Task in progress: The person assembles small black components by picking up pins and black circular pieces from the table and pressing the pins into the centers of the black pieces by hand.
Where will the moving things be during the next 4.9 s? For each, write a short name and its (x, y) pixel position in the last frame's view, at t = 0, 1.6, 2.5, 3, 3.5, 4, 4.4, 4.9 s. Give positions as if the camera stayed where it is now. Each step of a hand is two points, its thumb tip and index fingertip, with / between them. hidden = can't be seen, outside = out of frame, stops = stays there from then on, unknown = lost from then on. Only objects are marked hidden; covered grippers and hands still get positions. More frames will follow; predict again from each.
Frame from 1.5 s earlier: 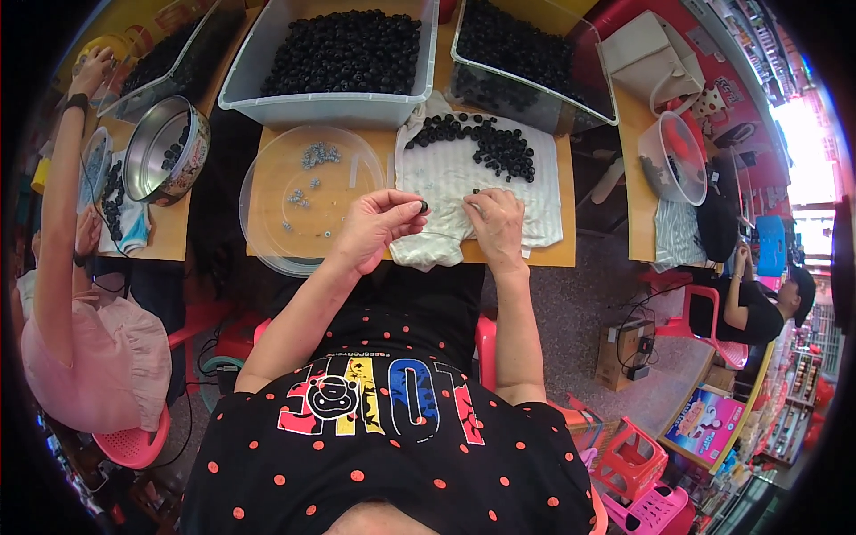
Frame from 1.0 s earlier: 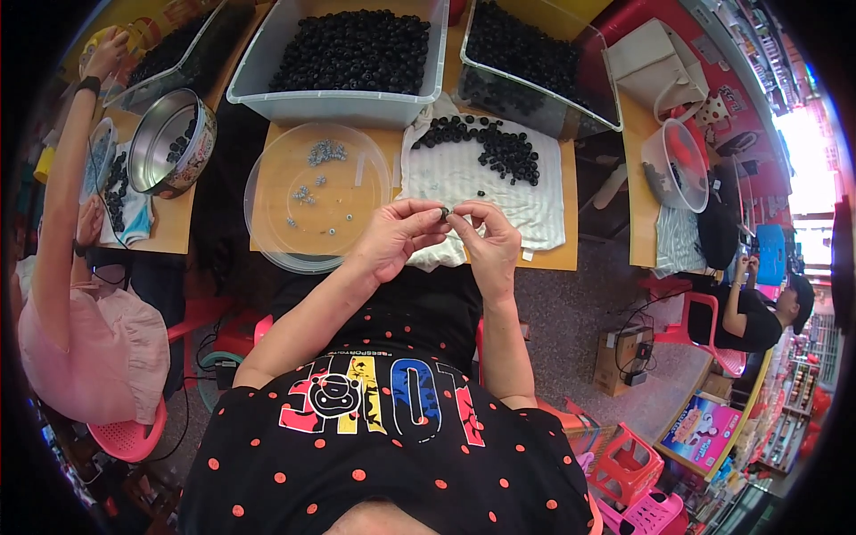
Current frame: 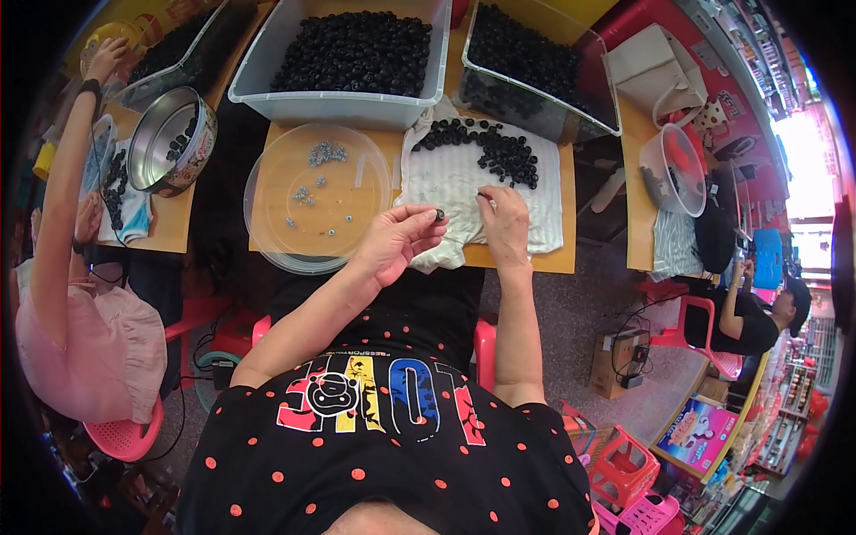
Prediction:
black round piece: (439, 214) (444, 237) hidden hidden hidden hidden hidden hidden
small black round cap: (479, 195) (449, 237) hidden hidden hidden hidden hidden hidden
black round piece: hidden hidden (520, 186) (418, 191) (415, 196) (432, 213) (437, 222) (437, 261)
left hand: (428, 212)/(435, 210) (439, 232)/(436, 215) (426, 162)/(433, 150) (410, 191)/(419, 184) (399, 191)/(409, 188) (419, 209)/(432, 202) (426, 221)/(436, 211) (429, 249)/(444, 249)
right hand: (482, 200)/(482, 191) (439, 247)/(440, 225) (517, 197)/(529, 181) (463, 210)/(464, 190) (444, 219)/(447, 209) (446, 221)/(449, 204) (440, 232)/(452, 225) (433, 269)/(433, 207)

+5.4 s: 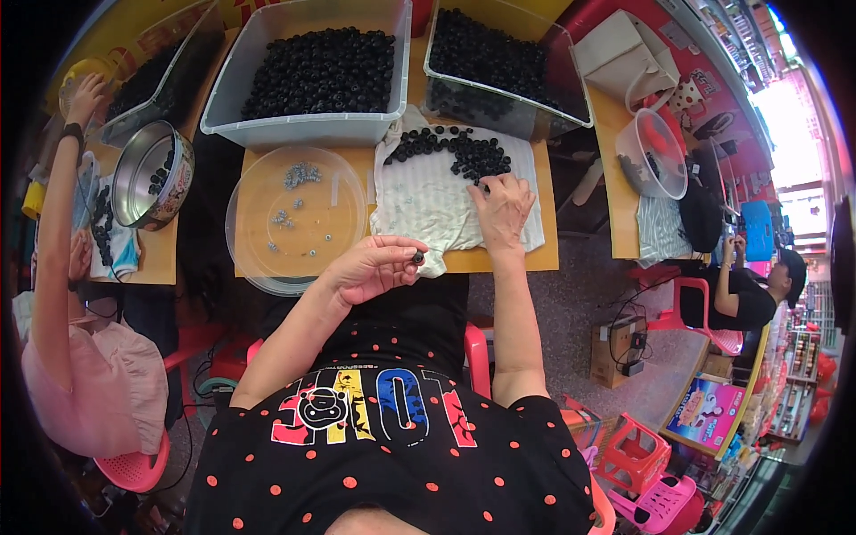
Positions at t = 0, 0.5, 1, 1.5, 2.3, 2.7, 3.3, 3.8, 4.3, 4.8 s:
black round piece: (417, 258) (412, 229) (415, 224) (416, 224) (414, 242) hidden hidden hidden hidden hidden
small black round cap: (481, 187) (466, 202) (440, 224) (422, 226) (419, 242) hidden hidden hidden hidden hidden
black round piece: hidden hidden hidden hidden hidden hidden (472, 205) (384, 223) (390, 214) (403, 221)
left hand: (410, 250)/(423, 248) (402, 224)/(415, 220) (403, 221)/(412, 214) (403, 223)/(411, 214) (406, 238)/(408, 219) (384, 162)/(389, 145) (424, 212)/(425, 204) (379, 227)/(383, 212) (379, 216)/(387, 205) (392, 224)/(396, 215)
right hand: (477, 188)/(484, 181) (470, 206)/(468, 195) (444, 230)/(444, 217) (424, 236)/(424, 221) (411, 253)/(408, 231) (469, 206)/(475, 187) (467, 216)/(472, 199) (433, 209)/(432, 193) (417, 216)/(412, 203) (414, 230)/(412, 216)

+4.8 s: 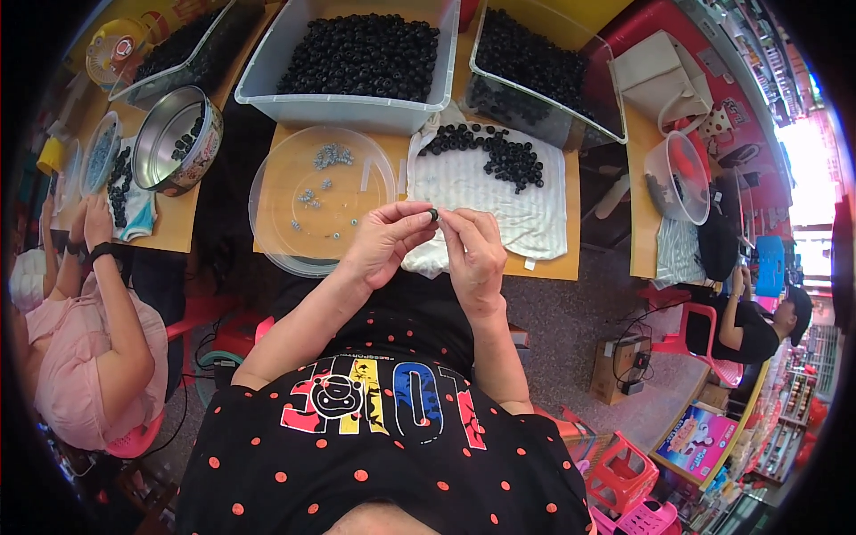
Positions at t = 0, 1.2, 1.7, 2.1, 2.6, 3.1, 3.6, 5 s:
black round piece: (433, 214) (436, 223) (451, 220) (448, 224) (445, 239) (444, 253) hidden hidden
small black round cap: hidden (506, 191) (458, 226) (450, 230) (448, 241) (448, 254) hidden hidden
left hand: (422, 216)/(426, 207) (427, 223)/(436, 214) (438, 218)/(445, 209) (436, 220)/(443, 213) (441, 233)/(445, 218) (437, 249)/(436, 231) (395, 104)/(399, 94) (393, 189)/(404, 180)
right hand: (444, 224)/(444, 210) (506, 198)/(511, 194) (457, 236)/(467, 226) (453, 237)/(463, 231) (442, 256)/(442, 229) (440, 264)/(440, 246) (538, 200)/(542, 190) (439, 191)/(439, 181)

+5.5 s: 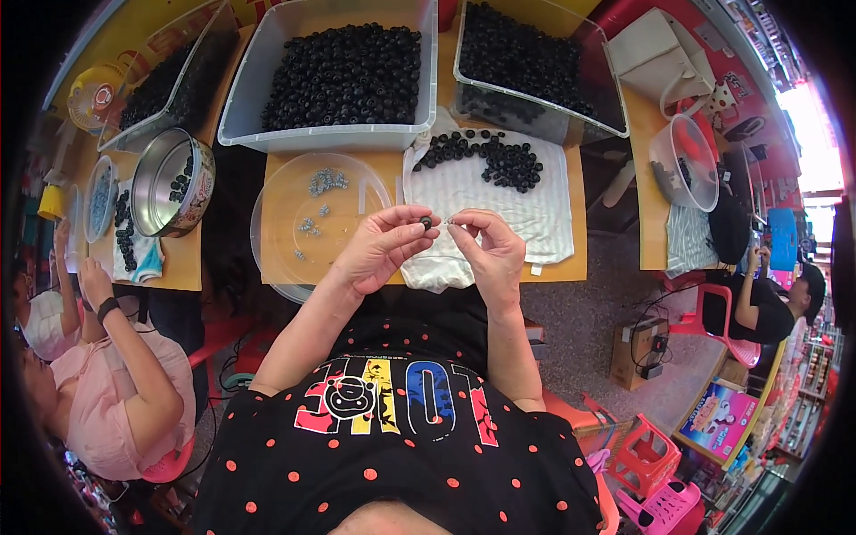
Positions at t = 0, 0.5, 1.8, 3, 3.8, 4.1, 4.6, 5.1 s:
black round piece: (427, 222) (431, 230) (451, 223) (443, 233) (439, 262) (445, 261) hidden hidden
small black round cap: hidden hidden (485, 218) (448, 237) (443, 262) (447, 262) hidden hidden
black round piece: hidden hidden hidden hidden hidden hidden (530, 184) (466, 230)
left hand: (415, 223)/(426, 211) (419, 231)/(429, 220) (439, 224)/(446, 214) (435, 229)/(440, 224) (435, 257)/(442, 236) (436, 249)/(442, 228) (387, 137)/(389, 118) (461, 241)/(465, 224)
right hand: (450, 232)/(454, 221) (441, 241)/(442, 228) (492, 224)/(491, 204) (450, 245)/(456, 236) (441, 272)/(437, 254) (453, 263)/(453, 237) (530, 193)/(535, 181) (476, 237)/(469, 228)

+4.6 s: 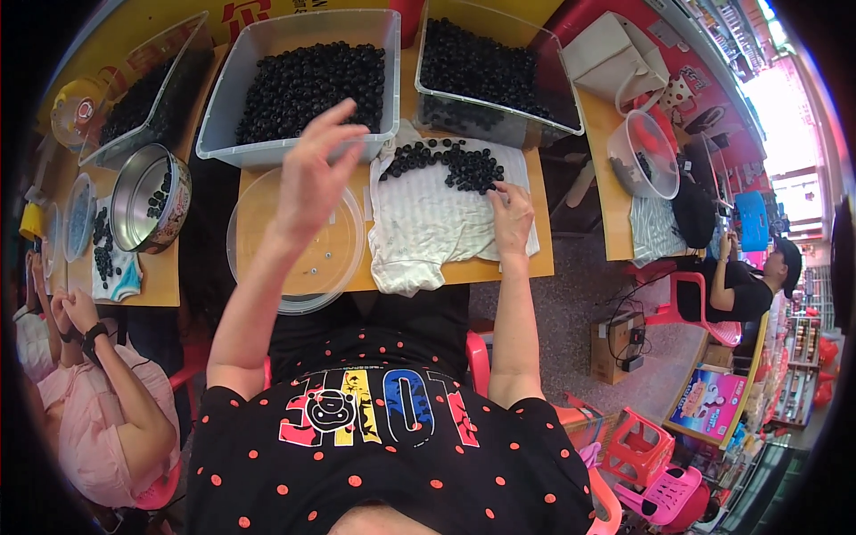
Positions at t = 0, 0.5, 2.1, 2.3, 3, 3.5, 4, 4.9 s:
black round piece: (492, 187) (433, 231) (407, 251) (416, 271) (403, 240) (415, 236) (414, 243) hidden
small black round cap: hidden hidden hidden hidden (464, 210) (428, 244) (419, 247) hidden
left hand: (355, 145)/(357, 127) (428, 240)/(432, 224) (399, 252)/(409, 241) (404, 265)/(419, 259) (393, 238)/(406, 228) (401, 236)/(408, 228) (404, 242)/(413, 234) (374, 187)/(378, 171)
right hand: (493, 195)/(497, 184) (443, 238)/(435, 230) (419, 252)/(425, 244) (429, 244)/(431, 237) (461, 217)/(465, 207) (426, 252)/(434, 242) (416, 258)/(426, 247) (450, 216)/(452, 197)

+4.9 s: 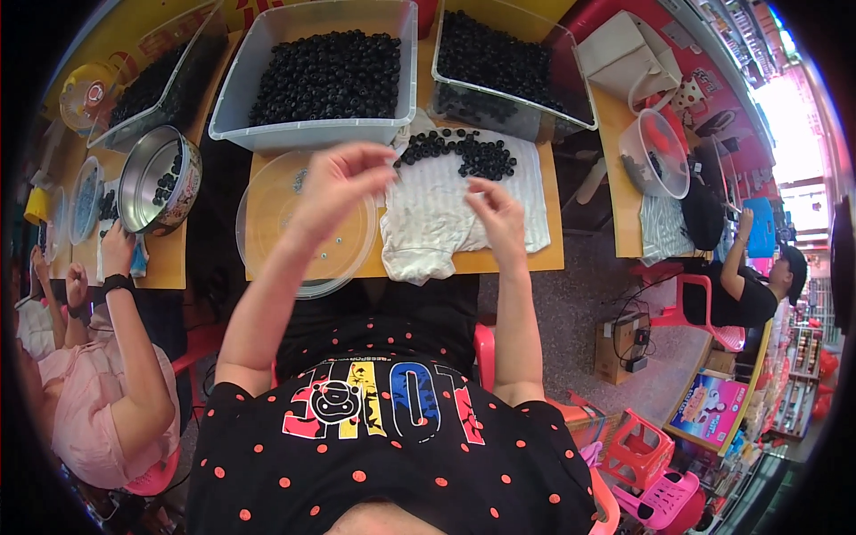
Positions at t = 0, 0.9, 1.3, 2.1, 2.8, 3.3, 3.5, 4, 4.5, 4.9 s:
black round piece: hidden (424, 212) (369, 193) (411, 218) (409, 225) (413, 222) (425, 219) (430, 223) (429, 227) (425, 231)
small black round cap: hidden hidden hidden hidden hidden (468, 182) (461, 203) (440, 222) (435, 230) (431, 233)
left hand: (390, 174)/(395, 159) (412, 212)/(418, 206) (361, 196)/(364, 186) (401, 222)/(408, 212) (399, 225)/(404, 217) (404, 223)/(411, 215) (414, 219)/(421, 211) (418, 222)/(424, 214) (418, 223)/(424, 217) (417, 223)/(425, 222)
right hand: (465, 207)/(467, 189) (435, 227)/(435, 208) (416, 216)/(415, 207) (419, 229)/(420, 212) (478, 179)/(478, 173) (473, 189)/(472, 182) (467, 210)/(465, 197) (446, 230)/(447, 218) (438, 238)/(442, 221) (434, 238)/(439, 229)

